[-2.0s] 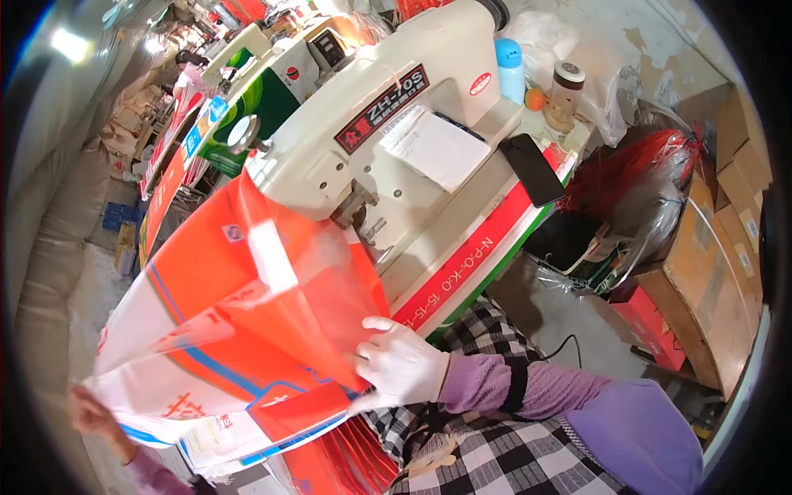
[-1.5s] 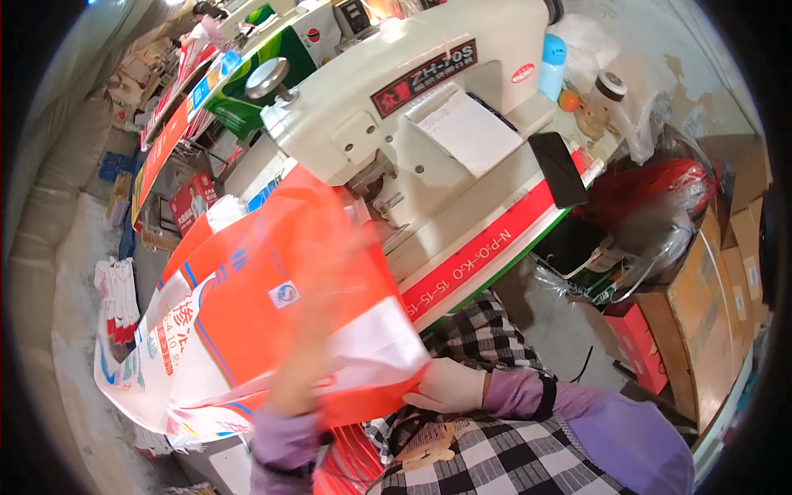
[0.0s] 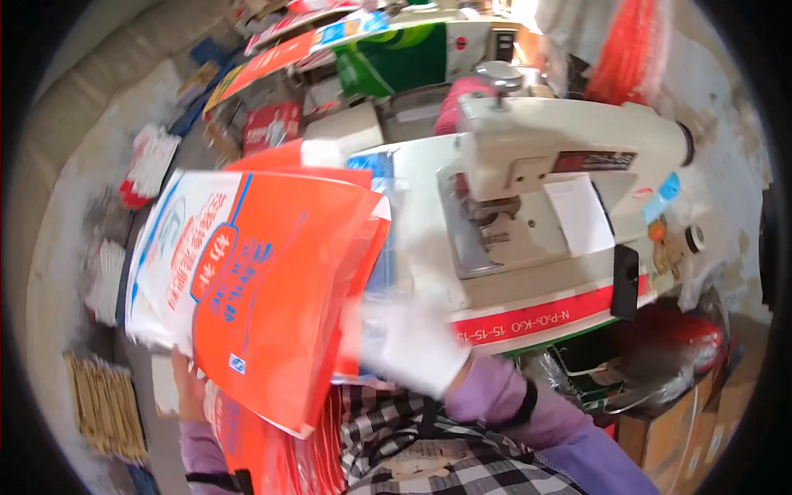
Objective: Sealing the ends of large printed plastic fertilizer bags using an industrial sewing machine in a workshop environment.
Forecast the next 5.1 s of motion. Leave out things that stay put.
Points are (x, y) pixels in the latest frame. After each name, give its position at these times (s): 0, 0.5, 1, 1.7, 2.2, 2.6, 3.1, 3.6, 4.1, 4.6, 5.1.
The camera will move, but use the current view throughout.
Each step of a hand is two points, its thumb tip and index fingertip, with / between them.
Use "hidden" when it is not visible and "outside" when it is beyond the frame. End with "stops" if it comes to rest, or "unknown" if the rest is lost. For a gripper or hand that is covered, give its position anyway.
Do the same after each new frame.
orange and white fertilizer bag: (241, 282) (184, 308) (173, 324) (187, 452) (197, 411) stops
dark MARINEPLEX plywood board: hidden hidden hidden hidden hidden hidden hidden hidden (579, 389) (519, 400) (241, 459)
left hand: (184, 355)/(179, 351) (254, 431)/(257, 424) (245, 438)/(240, 425) outside (280, 454)/(273, 446) (344, 302)/(337, 281) (225, 318)/(218, 305) (182, 436)/(180, 427) (518, 408)/(527, 382) (402, 426)/(397, 295) (165, 423)/(174, 424)
right hand: (350, 342)/(352, 319) (338, 278)/(331, 252) (336, 292)/(324, 265) (305, 383)/(297, 376) (318, 395)/(315, 388) (547, 362)/(544, 355) (555, 368)/(558, 370) (564, 365)/(564, 371) (616, 425)/(624, 424) unknown

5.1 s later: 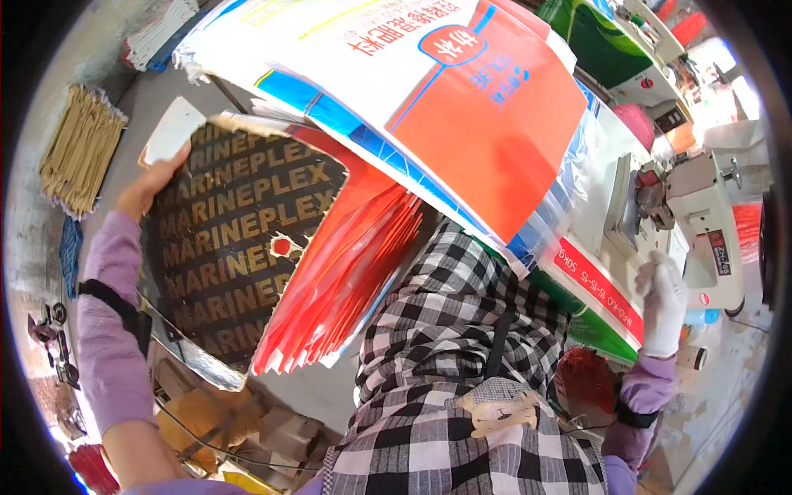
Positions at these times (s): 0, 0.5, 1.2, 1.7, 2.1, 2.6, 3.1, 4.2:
dark MARINEPLEX plywood board: (241, 241) (261, 262) (259, 263) (257, 262) (298, 211) (332, 191) (354, 215) (338, 248)
left hand: (191, 139)/(192, 152) (235, 173)/(234, 186) (244, 177)/(240, 192) (240, 180)/(245, 198) (275, 167)/(258, 145) (299, 182)/(287, 159) (294, 197)/(279, 187) (299, 252)/(277, 240)
right hand: (654, 268)/(644, 256) (350, 311)/(337, 307) (385, 284)/(376, 272) (385, 255)/(380, 246) (346, 292)/(342, 287) (342, 268)/(340, 261) (433, 274)/(427, 258) (445, 273)/(436, 257)

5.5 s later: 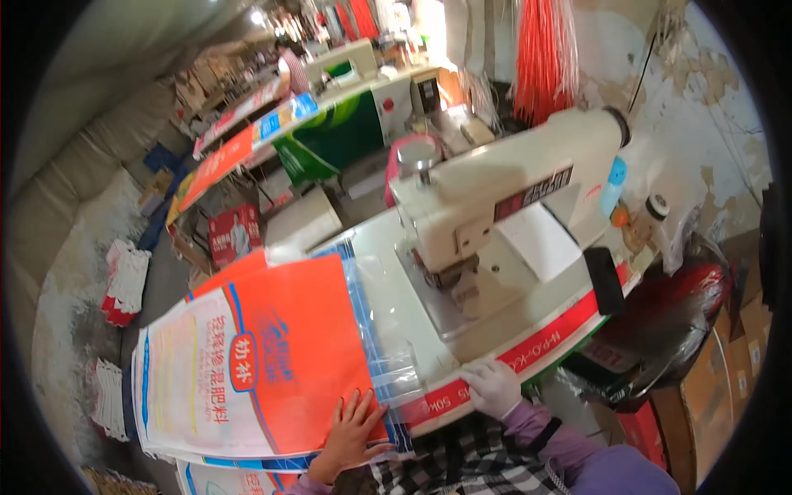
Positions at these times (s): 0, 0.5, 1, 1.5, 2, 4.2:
orange and white fertilizer bag: (254, 361) (234, 370) (223, 376) (223, 376) (223, 376) (236, 373)
left hand: (391, 444)/(384, 407) (343, 463)/(341, 458) unknown

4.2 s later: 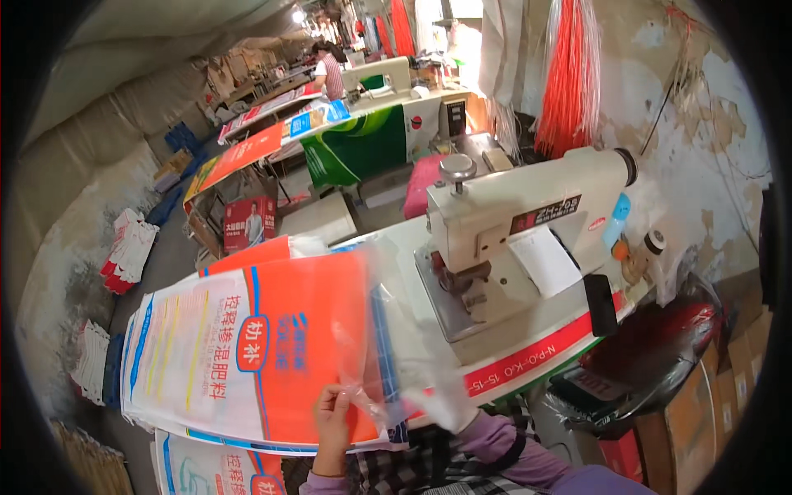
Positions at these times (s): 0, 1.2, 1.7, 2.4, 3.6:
orange and white fertilizer bag: (256, 346) (248, 368) (259, 345) (246, 382) (205, 395)
left hand: (338, 389)/(343, 389) (320, 460)/(316, 460) (334, 392)/(339, 407) outside (151, 321)/(154, 314)
right hand: (404, 390)/(405, 367) (338, 450)/(330, 446) (364, 425)/(345, 414) (364, 319)/(367, 305) (326, 442)/(326, 440)

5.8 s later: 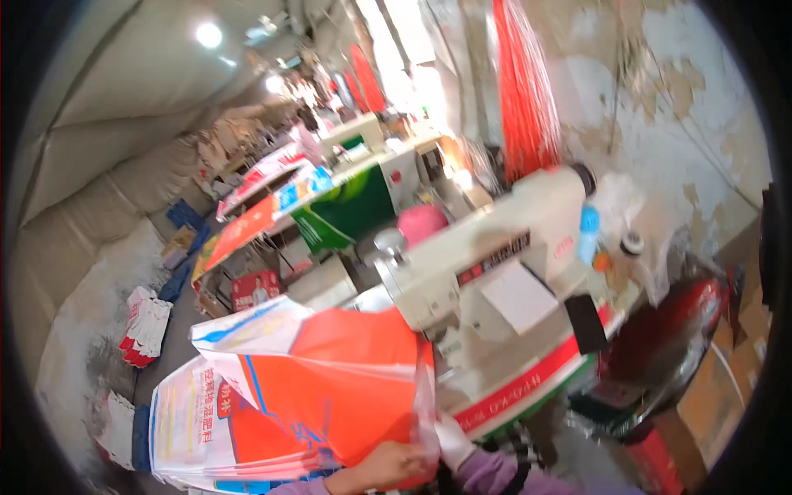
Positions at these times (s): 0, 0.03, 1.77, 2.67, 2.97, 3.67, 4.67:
orange and white fertilizer bag: (322, 384) (319, 390) (341, 406) (363, 393) (317, 385) (304, 404) (338, 413)
left hand: (408, 463)/(415, 456) (424, 462)/(428, 454) (391, 479)/(394, 476) (379, 381)/(368, 374) (349, 435)/(354, 409) (174, 401)/(179, 390) outside/(398, 469)
right hand: (420, 419)/(412, 418) (426, 423)/(419, 419) (444, 462)/(437, 437) (424, 425)/(442, 386) (416, 384)/(426, 356) (426, 488)/(418, 482) (469, 462)/(473, 461)

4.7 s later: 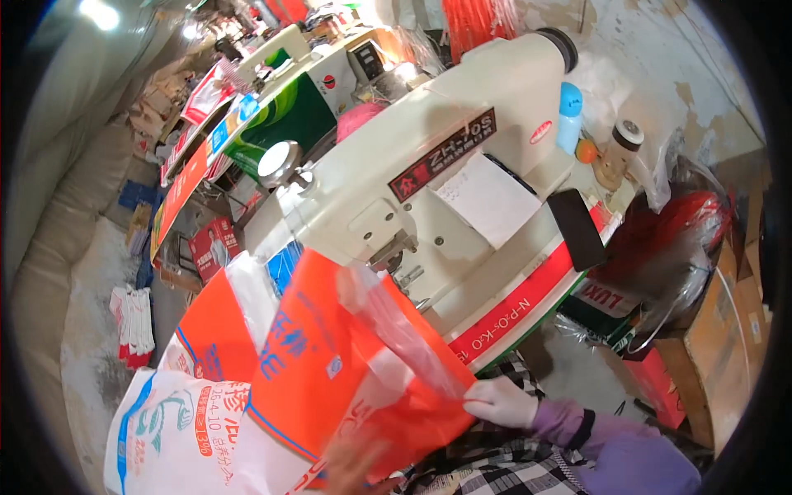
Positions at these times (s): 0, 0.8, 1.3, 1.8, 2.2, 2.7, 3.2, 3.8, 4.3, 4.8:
orange and white fertilizer bag: (291, 396) (235, 420) (225, 456) (231, 443) (229, 457) outside outside stops
stack of orange and white fertilizer bags: (213, 337) (213, 337) (213, 337) (213, 337) (213, 337) (213, 337) (213, 337) (197, 386) (198, 381) (216, 387)
left hand: (396, 473)/(383, 438) (211, 457)/(187, 436) (280, 404)/(265, 384) outside outside outside outside (234, 455)/(238, 462) (243, 455)/(243, 461) (234, 456)/(227, 465)
right hand: (464, 411)/(469, 405) (331, 366)/(330, 312) (302, 423)/(285, 416) (321, 406)/(308, 385) (324, 441)/(309, 431) (372, 437)/(356, 433) (334, 482)/(313, 467) (292, 420)/(270, 409) (289, 402)/(290, 400) (357, 444)/(331, 429)

